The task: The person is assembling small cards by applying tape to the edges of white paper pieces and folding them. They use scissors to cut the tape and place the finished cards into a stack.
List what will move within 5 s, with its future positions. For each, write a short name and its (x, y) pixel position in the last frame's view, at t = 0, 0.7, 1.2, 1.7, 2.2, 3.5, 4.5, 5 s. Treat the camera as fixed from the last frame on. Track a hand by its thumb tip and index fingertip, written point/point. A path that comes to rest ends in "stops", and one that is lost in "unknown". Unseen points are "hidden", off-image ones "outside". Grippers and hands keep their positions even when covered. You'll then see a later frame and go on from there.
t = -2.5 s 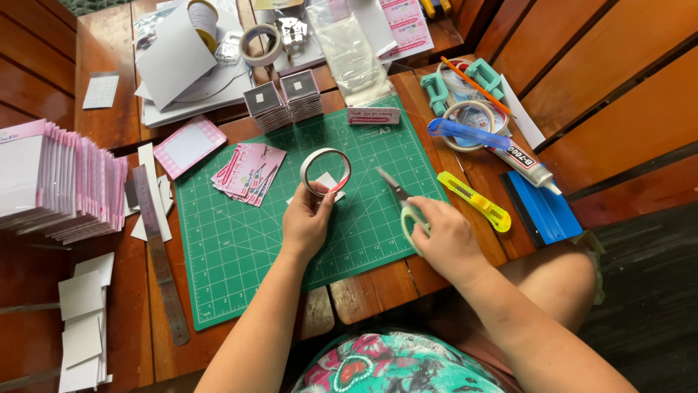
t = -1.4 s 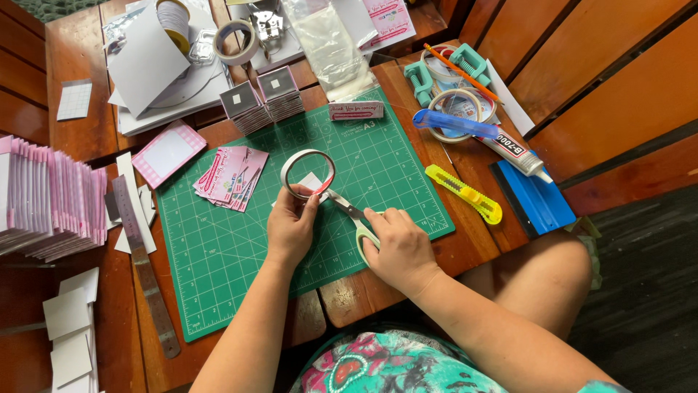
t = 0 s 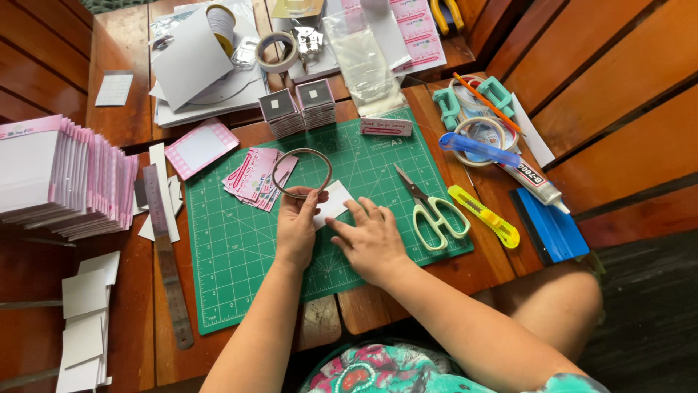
thin roll of white tape: (302, 174) (294, 173) (255, 180) (244, 231) (232, 240) stops
pink thank-you card with white back: (333, 203) (325, 204) (325, 204) (328, 201) (329, 182) (297, 221) (316, 234) (319, 232)
left hand: (314, 191)/(311, 191) (307, 190)/(308, 189) (270, 198)/(267, 198) (235, 241)/(230, 246) (284, 232)/(275, 217) (302, 226)/(287, 200) (322, 237)/(319, 222) (320, 230)/(316, 221)
right hand: (333, 239)/(330, 222) (343, 228)/(346, 205) (316, 229)/(332, 214) (333, 211)/(346, 180) (349, 206)/(337, 196) (318, 237)/(319, 210) (329, 233)/(328, 216) (331, 231)/(329, 214)

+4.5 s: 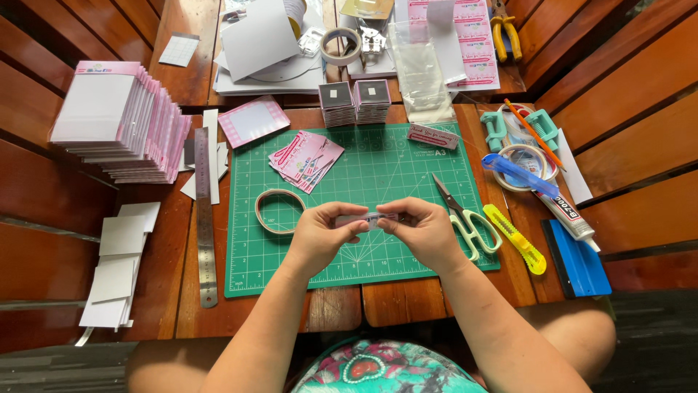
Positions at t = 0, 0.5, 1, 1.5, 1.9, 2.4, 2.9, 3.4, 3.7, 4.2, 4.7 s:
pink thank-you card with white back: (368, 219) (370, 219) (372, 219) (372, 217) (375, 216) (376, 212) (377, 212) (374, 212) (373, 212) (382, 211) (383, 212)
left hand: (368, 224)/(366, 210) (367, 218)/(365, 209) (367, 218)/(365, 209) (363, 221)/(365, 199) (361, 220)/(367, 207) (367, 213)/(368, 208) (368, 217)/(370, 216) (373, 219)/(369, 209) (367, 214)/(368, 209) (366, 210)/(367, 209) (384, 216)/(369, 199)
right hand: (377, 222)/(379, 206) (378, 221)/(379, 204) (381, 218)/(383, 207) (388, 217)/(390, 207) (390, 216)/(390, 207) (389, 212)/(385, 204) (386, 211)/(381, 211) (373, 215)/(381, 210) (380, 218)/(381, 210) (399, 218)/(392, 206) (392, 222)/(391, 207)

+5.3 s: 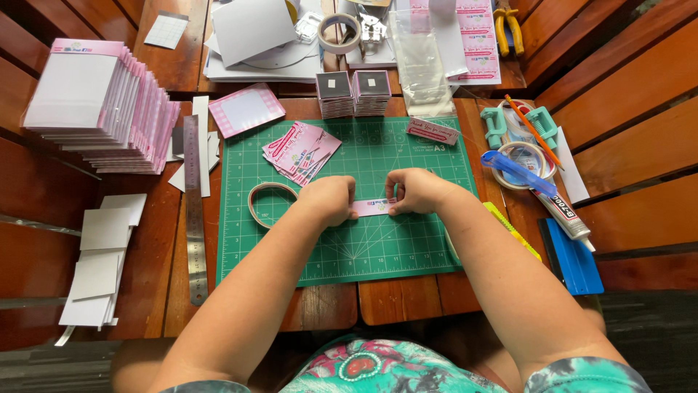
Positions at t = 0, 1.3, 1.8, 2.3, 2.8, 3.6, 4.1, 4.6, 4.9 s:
pink thank-you card with white back: (372, 206) (378, 211) (376, 203) (378, 201) (439, 127) (420, 123) (421, 126) (434, 132) (434, 132)
left hand: (360, 216)/(348, 204) (374, 218)/(367, 215) (363, 187)/(361, 204) (367, 202)/(363, 197) (360, 225)/(352, 216) (357, 224)/(352, 214) (358, 223)/(350, 214) (354, 217)/(351, 210) (304, 146)/(294, 140)
right hand: (391, 216)/(391, 200) (395, 215)/(396, 210) (393, 212)/(396, 195) (397, 208)/(399, 195) (462, 127)/(463, 118) (443, 132)/(406, 109) (437, 134)/(413, 122) (401, 201)/(395, 163) (385, 246)/(382, 221)

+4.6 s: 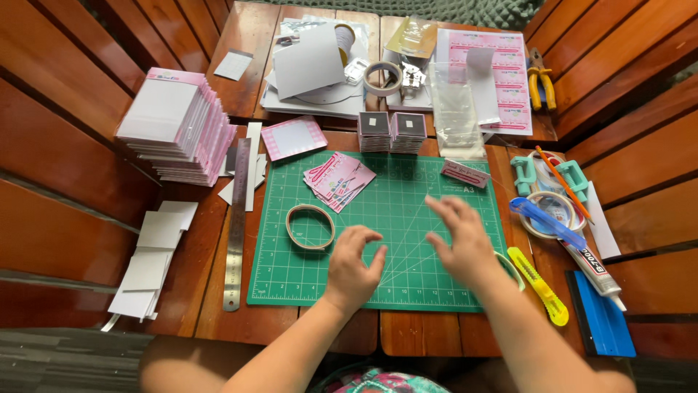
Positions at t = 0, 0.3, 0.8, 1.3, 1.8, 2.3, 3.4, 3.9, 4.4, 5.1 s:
thin roll of white tape: (310, 227) (310, 227) (310, 227) (310, 227) (310, 227) (310, 227) (325, 228) (367, 233) (385, 237) (422, 238)
pink thank-you card with white back: (344, 178) (344, 178) (341, 170) (389, 213) (371, 256) (364, 256) (375, 229) stops
left hand: (383, 246)/(381, 239) (342, 176)/(332, 169) (346, 183)/(321, 161) (372, 217)/(390, 209) (372, 252)/(378, 249) (359, 249)/(369, 247) (329, 235)/(325, 228) (379, 249)/(373, 242) (371, 237)/(376, 231) (392, 250)/(393, 251)
right hand: (428, 236)/(425, 200) (409, 278)/(408, 253) (406, 277)/(406, 260) (425, 250)/(419, 235) (382, 263)/(377, 241) (381, 259)/(377, 233) (396, 228)/(399, 213) (366, 247)/(361, 234) (387, 251)/(381, 249) (414, 245)/(414, 240)

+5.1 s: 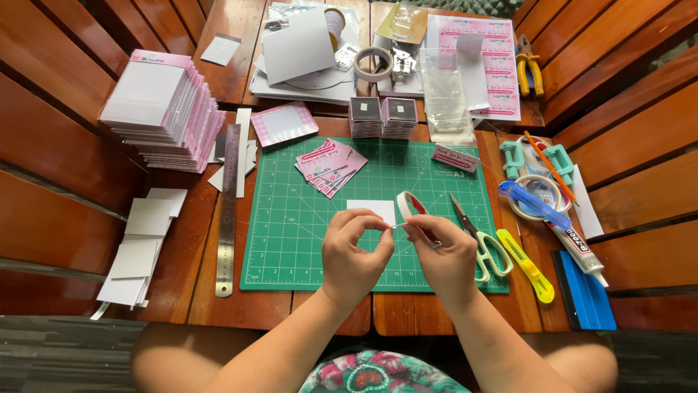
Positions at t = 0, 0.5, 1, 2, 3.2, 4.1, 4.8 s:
thin roll of white tape: (416, 217) (423, 259) (393, 239) (390, 236) (387, 236) (387, 235) (420, 230)
left hand: (387, 230)/(387, 230) (348, 210)/(354, 205) (350, 213)/(354, 208) (349, 213)/(353, 209) (349, 214)/(353, 209) (352, 224)/(353, 208) (353, 224)/(357, 208)
right hand: (408, 225)/(408, 220) (401, 251)/(400, 251) (363, 221)/(367, 221) (361, 224)/(366, 222) (359, 221)/(365, 220) (359, 221)/(365, 219) (390, 221)/(398, 224)

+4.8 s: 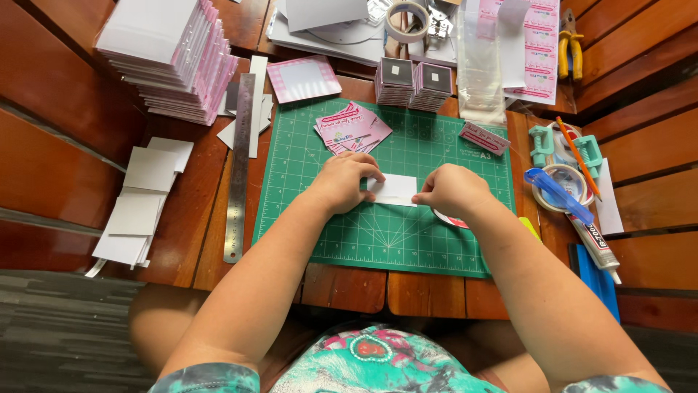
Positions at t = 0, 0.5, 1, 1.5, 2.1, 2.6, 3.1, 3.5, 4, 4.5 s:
thin roll of white tape: (453, 214) hidden hidden hidden hidden hidden hidden (453, 219) (458, 217) (427, 196)
left hand: (373, 199)/(379, 182) (373, 199)/(380, 181) (373, 199)/(381, 181) (374, 198)/(381, 182) (398, 197)/(383, 181) (396, 201)/(379, 177) (384, 194)/(382, 187) (405, 230)/(411, 201) (414, 235)/(414, 206) (423, 209)/(413, 188)
right hand: (417, 200)/(424, 204) (418, 198)/(424, 203) (415, 199)/(424, 204) (416, 199)/(425, 204) (417, 198)/(427, 201) (418, 198)/(428, 201) (416, 199)/(426, 200) (423, 196)/(427, 202) (434, 192)/(432, 201) (432, 191)/(428, 192)

